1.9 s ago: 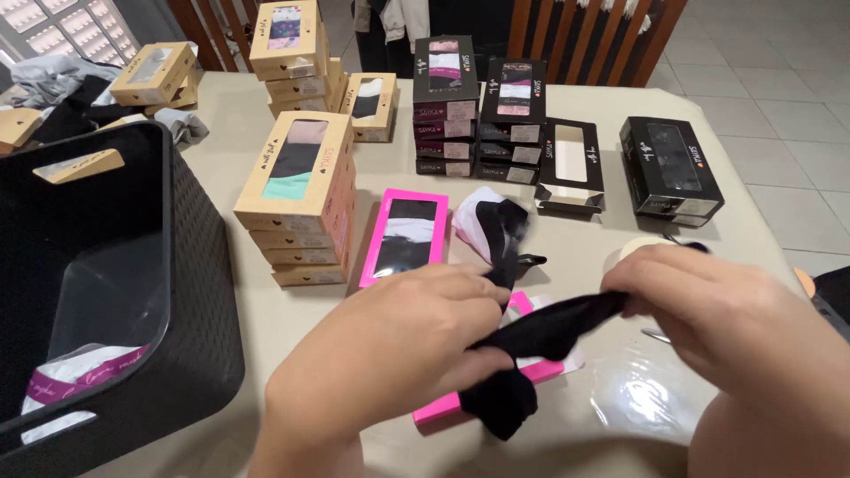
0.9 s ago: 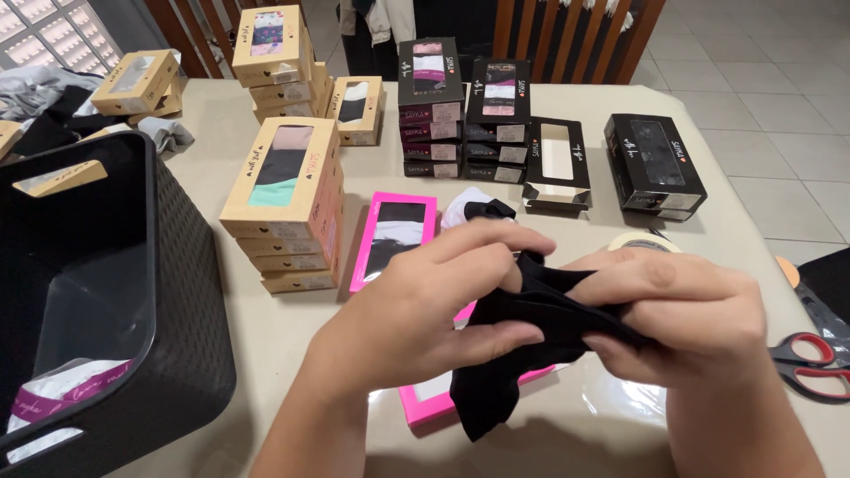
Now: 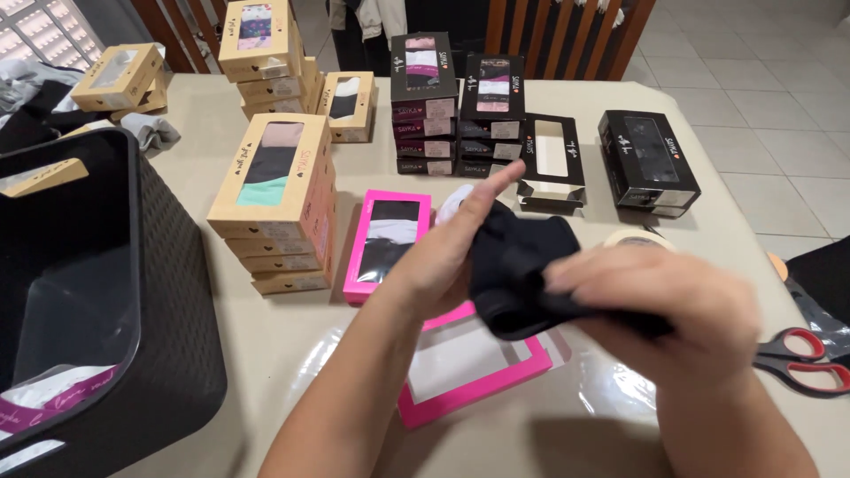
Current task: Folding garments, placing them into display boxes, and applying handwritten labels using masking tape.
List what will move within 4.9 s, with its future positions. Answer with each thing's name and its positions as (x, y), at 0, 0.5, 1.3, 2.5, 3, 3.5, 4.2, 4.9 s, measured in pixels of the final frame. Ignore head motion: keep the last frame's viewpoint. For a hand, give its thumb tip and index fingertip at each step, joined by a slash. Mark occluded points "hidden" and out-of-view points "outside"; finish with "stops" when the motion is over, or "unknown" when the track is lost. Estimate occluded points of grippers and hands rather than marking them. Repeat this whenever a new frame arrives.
black underwear: (529, 276) (534, 276) (535, 199) (565, 250) (611, 235) (656, 236) (631, 298) (626, 313)
pink window box: (467, 362) (467, 362) (467, 362) (479, 366) (522, 337) (604, 283) (583, 318) (598, 325)
left hand: (487, 178)/(525, 164) (467, 276)/(540, 235) (518, 204)/(495, 187) (505, 347)/(512, 309) (545, 318)/(548, 278) (576, 276)/(576, 274) (607, 340)/(584, 259) (607, 352)/(604, 294)
right hand: (573, 318)/(580, 292) (577, 280)/(600, 264) (562, 182)/(591, 193) (581, 241)/(574, 222) (653, 238)/(622, 205) (701, 245)/(681, 203) (648, 309)/(654, 319) (637, 344)/(639, 314)

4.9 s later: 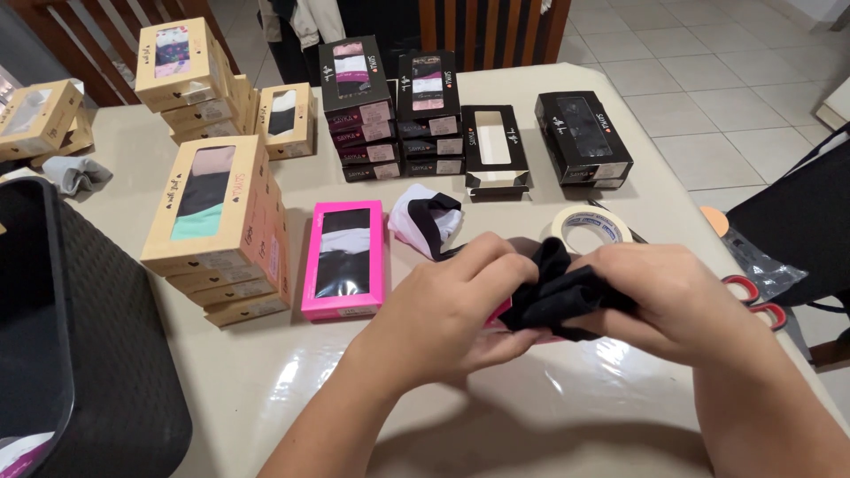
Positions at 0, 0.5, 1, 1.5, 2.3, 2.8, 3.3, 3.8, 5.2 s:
black underwear: (558, 292) (537, 311) (526, 317) (503, 331) (534, 342) (486, 325) (450, 309) (446, 320) (439, 384)
pink window box: (511, 313) (498, 315) (507, 307) (512, 303) (530, 314) (502, 304) (467, 299) (466, 305) (453, 360)
white underwear with black waistband: (426, 220) (426, 220) (426, 220) (426, 220) (426, 220) (426, 220) (426, 220) (426, 220) (410, 319)
left hand: (543, 333)/(531, 278) (501, 332)/(541, 271) (484, 346)/(483, 309) (491, 345)/(473, 327) (514, 337)/(500, 338) (428, 302)/(417, 282) (412, 324)/(404, 289) (372, 308)/(378, 292) (391, 272)/(364, 281)
right hand: (574, 320)/(573, 290) (585, 322)/(556, 299) (550, 324)/(532, 301) (542, 346)/(509, 325) (537, 359)/(535, 322) (590, 277)/(560, 273) (527, 305)/(486, 274) (512, 284)/(500, 265) (458, 240)/(425, 227)

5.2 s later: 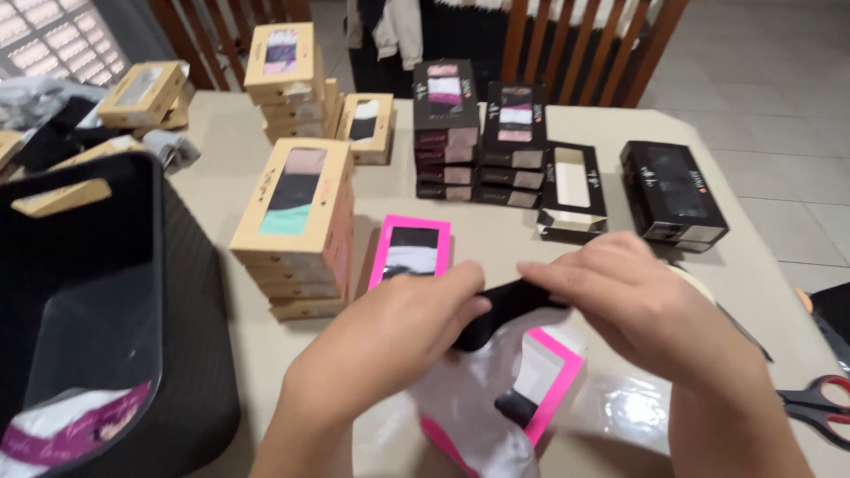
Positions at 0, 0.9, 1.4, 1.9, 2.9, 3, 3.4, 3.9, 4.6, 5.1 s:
white underwear with black waistband: (485, 358) (520, 343) (455, 357) (480, 313) (539, 356) (548, 355) (563, 346) (568, 375) (568, 361) (571, 349)
left hand: (481, 309)/(451, 313) (471, 394)/(436, 381) (359, 357)/(393, 302) (419, 350)/(421, 281) (514, 434)/(504, 403) (519, 398)/(465, 382) (542, 366)/(538, 321) (559, 392)/(551, 369) (558, 385)/(565, 328) (551, 344)/(560, 295)
right hand: (563, 293)/(529, 271) (605, 298)/(577, 303) (588, 305)/(584, 327) (645, 280)/(616, 297) (595, 373)/(603, 350) (607, 383)/(637, 360) (611, 378)/(607, 340) (652, 407)/(619, 384) (627, 349)/(613, 335) (581, 354)/(597, 234)

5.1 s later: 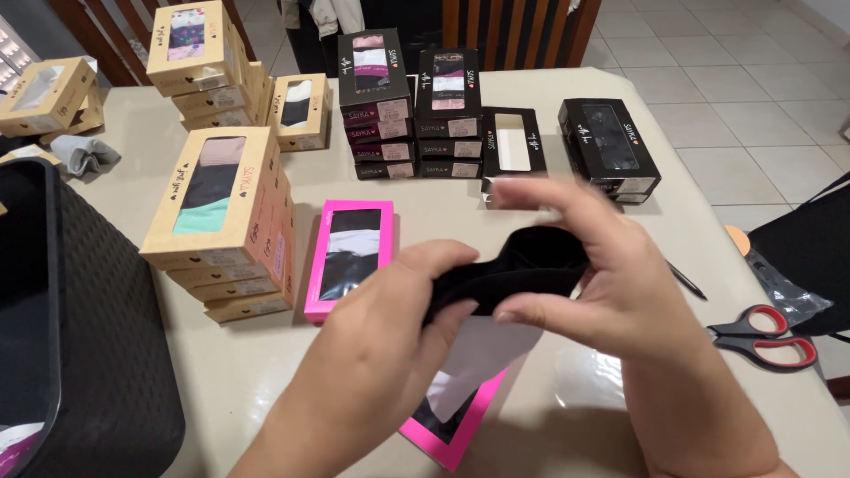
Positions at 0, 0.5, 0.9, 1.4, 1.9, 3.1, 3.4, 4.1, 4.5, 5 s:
black underwear: (438, 424) (438, 424) (438, 424) (438, 424) (438, 424) (438, 424) (438, 424) (442, 396) (476, 347) hidden
pink window box: (452, 401) (452, 401) (452, 401) (452, 401) (452, 401) (452, 401) (452, 401) (452, 374) (482, 327) (453, 322)
white underwear with black waistband: (494, 312) (513, 349) (564, 294) (572, 296) (506, 314) (450, 233) (462, 240) (497, 189) (516, 193) (482, 255)
left hand: (463, 310)/(466, 257) (502, 315)/(480, 278) (507, 374)/(494, 335) (461, 392)/(492, 320) (440, 439)/(445, 388) (432, 227)/(441, 200) (443, 238)/(453, 228) (462, 291)/(446, 294) (461, 285)/(476, 258) (460, 309)/(459, 251)
right hand: (498, 316)/(504, 191) (526, 312)/(513, 294) (603, 223)/(599, 200) (605, 254)/(562, 232) (533, 248)/(531, 248) (484, 235)/(465, 201) (497, 240)/(477, 210) (531, 196)/(514, 178) (540, 202)/(508, 182) (521, 235)/(497, 231)

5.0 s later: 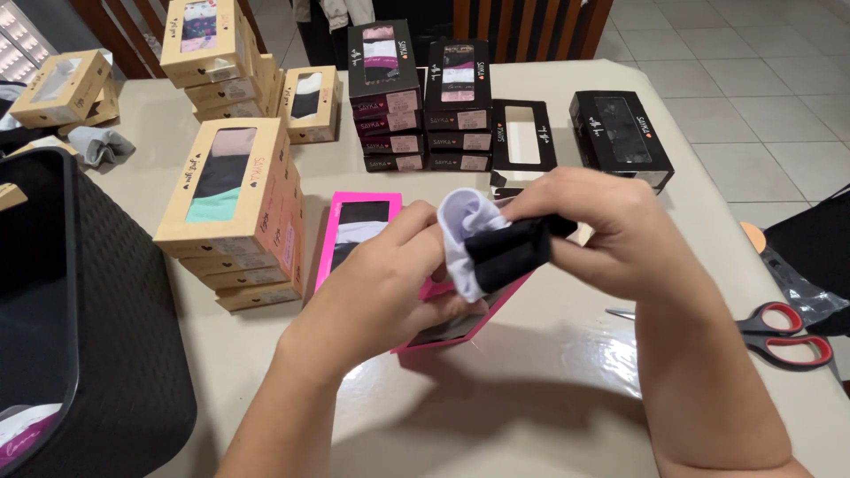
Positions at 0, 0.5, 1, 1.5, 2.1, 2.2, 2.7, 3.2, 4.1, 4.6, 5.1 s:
pink window box: (458, 312) (467, 311) (462, 301) (470, 309) (456, 318) (454, 321) (454, 317) (457, 319) (456, 298) (444, 301) (443, 300)
white underwear with black waistband: (489, 246) (473, 269) (458, 297) (455, 300) (446, 352) (449, 355) (454, 333) (463, 358) (478, 319) (456, 318) (445, 317)
left hand: (465, 300)/(466, 241) (455, 296)/(470, 204) (403, 315)/(413, 295) (413, 321)/(416, 296) (385, 345)/(402, 356) (384, 346)/(396, 360) (426, 379)/(412, 351) (385, 361)/(407, 359) (432, 355)/(470, 298) (426, 340)/(439, 297) (437, 340)/(413, 330)
right hand: (529, 226)/(504, 221) (519, 260)/(489, 241) (503, 282)/(478, 272) (502, 294)/(478, 281) (487, 334)/(468, 321) (488, 328)/(472, 321) (496, 321)/(492, 319) (546, 323)/(485, 333) (524, 358)/(495, 306) (496, 291)/(485, 293) (479, 319)/(454, 292)

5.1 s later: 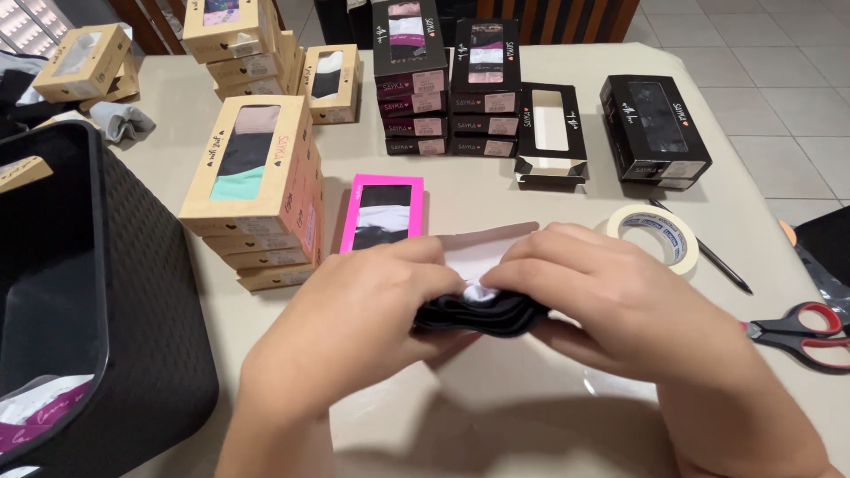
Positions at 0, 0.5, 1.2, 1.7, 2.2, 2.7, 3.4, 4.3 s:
pink window box: (478, 289) (484, 294) (490, 295) (472, 292) (472, 286) (473, 298) (460, 293) (451, 285)
white underwear with black waistband: (478, 307) (491, 296) (492, 323) (477, 283) (470, 286) (486, 278) (458, 283) (447, 269)
left hand: (467, 330)/(441, 319) (453, 326)/(430, 308) (441, 349)/(438, 324) (406, 296)/(408, 281) (458, 330)/(429, 286) (456, 288)/(431, 281) (405, 305)/(414, 281) (439, 282)/(439, 269)
right hand: (517, 310)/(489, 281) (521, 299)/(521, 285) (529, 298)/(509, 297) (542, 278)/(514, 269) (528, 260)/(512, 245) (512, 285)/(507, 254) (537, 243)/(509, 256) (486, 271)/(466, 261)

